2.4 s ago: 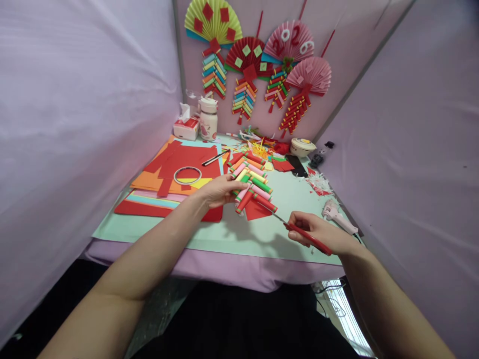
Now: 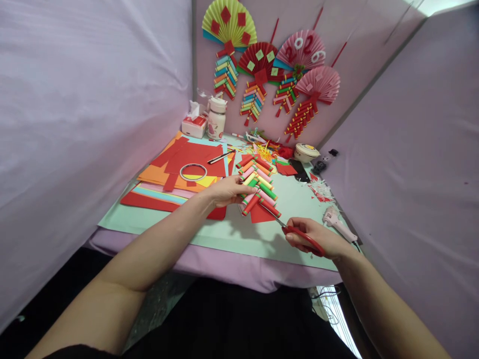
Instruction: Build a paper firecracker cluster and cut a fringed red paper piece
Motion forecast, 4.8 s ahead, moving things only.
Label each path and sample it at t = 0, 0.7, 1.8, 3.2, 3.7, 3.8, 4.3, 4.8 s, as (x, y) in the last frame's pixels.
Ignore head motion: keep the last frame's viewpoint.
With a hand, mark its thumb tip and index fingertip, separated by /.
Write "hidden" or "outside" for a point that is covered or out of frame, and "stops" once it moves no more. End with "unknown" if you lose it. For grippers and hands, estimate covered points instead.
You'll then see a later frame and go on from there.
multicolored paper firecracker cluster: (257, 185) (257, 187) (241, 158) (246, 165) (252, 173) (254, 177) (263, 201) (253, 204)
red-handled scissors: (292, 230) (292, 232) (285, 201) (294, 186) (294, 185) (294, 186) (290, 183) (283, 185)
red paper offcut, wide wedge: hidden hidden (260, 175) (277, 187) hidden hidden hidden (299, 199)
left hand: (261, 191)/(255, 187) (261, 192)/(257, 187) (239, 163)/(240, 161) (245, 169)/(243, 168) (255, 180)/(249, 176) (257, 184)/(253, 178) (260, 210)/(265, 196) (260, 187)/(261, 183)
right hand: (285, 238)/(293, 237) (283, 241)/(294, 237) (272, 203)/(278, 203) (282, 186)/(289, 187) (290, 191)/(299, 190) (287, 187)/(296, 187) (285, 184)/(280, 187) (279, 184)/(276, 188)

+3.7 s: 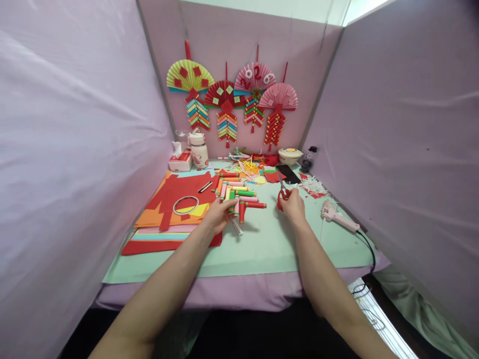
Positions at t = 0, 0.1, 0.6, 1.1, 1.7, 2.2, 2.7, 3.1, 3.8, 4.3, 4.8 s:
multicolored paper firecracker cluster: (236, 194) (238, 198) (252, 218) (243, 223) (234, 222) (235, 223) (235, 224) (235, 229) (237, 246) (237, 251) (237, 253)
red-handled scissors: (283, 192) (282, 193) (272, 195) (266, 197) (262, 214) (262, 216) (265, 219) (267, 225) (292, 246) (302, 258) (305, 262)
small red paper triangle: hidden hidden hidden hidden hidden hidden hidden hidden (261, 215) (267, 227) (268, 232)
left hand: (239, 200)/(235, 197) (242, 204)/(238, 199) (249, 228)/(252, 213) (244, 206)/(245, 202) (236, 206)/(238, 192) (238, 208)/(239, 195) (239, 209)/(240, 201) (242, 213)/(244, 205) (252, 236)/(261, 229) (252, 247)/(259, 245) (250, 253)/(258, 247)
right hand: (281, 199)/(288, 196) (276, 196)/(284, 194) (266, 197)/(265, 200) (261, 198)/(262, 202) (256, 215)/(259, 219) (254, 214)/(259, 221) (256, 213)/(264, 224) (258, 222)/(268, 231) (286, 251)/(291, 251) (299, 271)/(303, 266) (300, 276)/(309, 270)

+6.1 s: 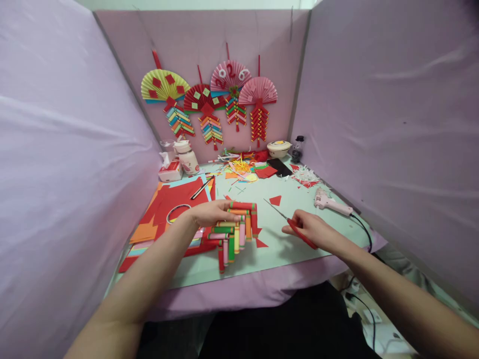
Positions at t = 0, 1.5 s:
multicolored paper firecracker cluster: (234, 230) (224, 209)
red-handled scissors: (292, 223) (265, 208)
left hand: (242, 221)/(247, 214) (218, 195)/(218, 197)
right hand: (283, 229)/(296, 228) (310, 166)/(313, 161)

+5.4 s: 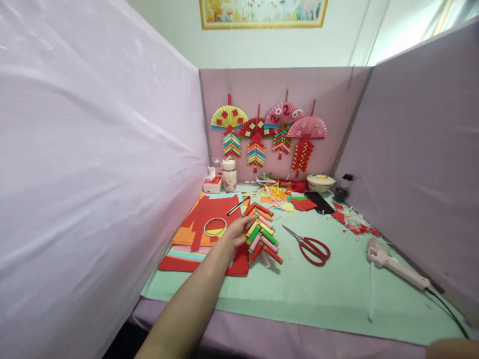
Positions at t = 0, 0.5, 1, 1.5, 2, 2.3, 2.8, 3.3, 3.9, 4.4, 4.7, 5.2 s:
multicolored paper firecracker cluster: (261, 232) (261, 232) (261, 231) (263, 232) (268, 233) (277, 224) (282, 223) (296, 222) (289, 230) (296, 237) (286, 233) (291, 243)
red-handled scissors: (308, 245) (308, 245) (308, 245) (312, 236) (334, 237) stops
left hand: (258, 218)/(258, 219) (257, 217)/(257, 218) (257, 217)/(258, 217) (257, 217)/(258, 217) (263, 219)/(264, 219) (266, 217)/(268, 220) (279, 233)/(277, 227) (282, 238)/(277, 231) (274, 227)/(267, 216) (291, 235)/(294, 228) (280, 224)/(288, 229) (279, 230)/(286, 235)

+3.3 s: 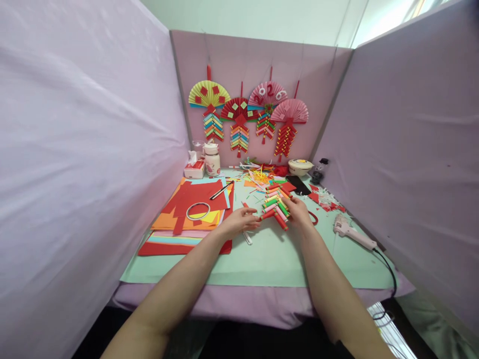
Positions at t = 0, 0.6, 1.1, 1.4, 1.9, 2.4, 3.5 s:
multicolored paper firecracker cluster: (275, 203) (268, 211) (274, 216) (265, 213) (270, 222) (277, 215) (270, 217)
left hand: (261, 218)/(258, 212) (255, 208)/(249, 199) (269, 214)/(272, 208) (260, 205)/(267, 210) (259, 210)/(265, 215) (252, 210)/(251, 203) (205, 197)/(200, 192)
right hand: (281, 197)/(284, 199) (273, 201)/(281, 194) (271, 205)/(277, 189) (263, 199)/(271, 185) (278, 203)/(278, 202) (289, 203)/(295, 200) (278, 206)/(287, 199)

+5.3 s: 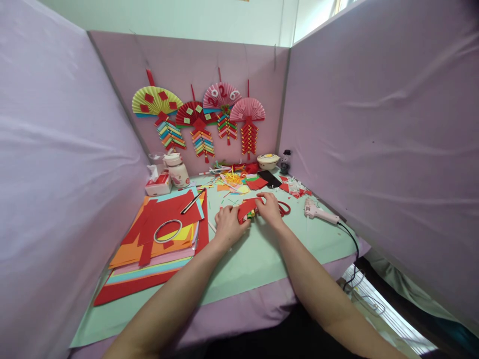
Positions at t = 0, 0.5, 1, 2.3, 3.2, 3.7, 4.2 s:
multicolored paper firecracker cluster: (249, 209) (245, 203) (249, 199) (255, 214) (252, 211) stops
left hand: (247, 219)/(240, 208) (243, 209)/(238, 206) (239, 205)/(247, 206) (147, 219)/(143, 215) unknown
right hand: (259, 200)/(256, 196) (257, 194)/(259, 192) (253, 194)/(249, 194) (253, 209)/(257, 198) (245, 218)/(245, 213) stops

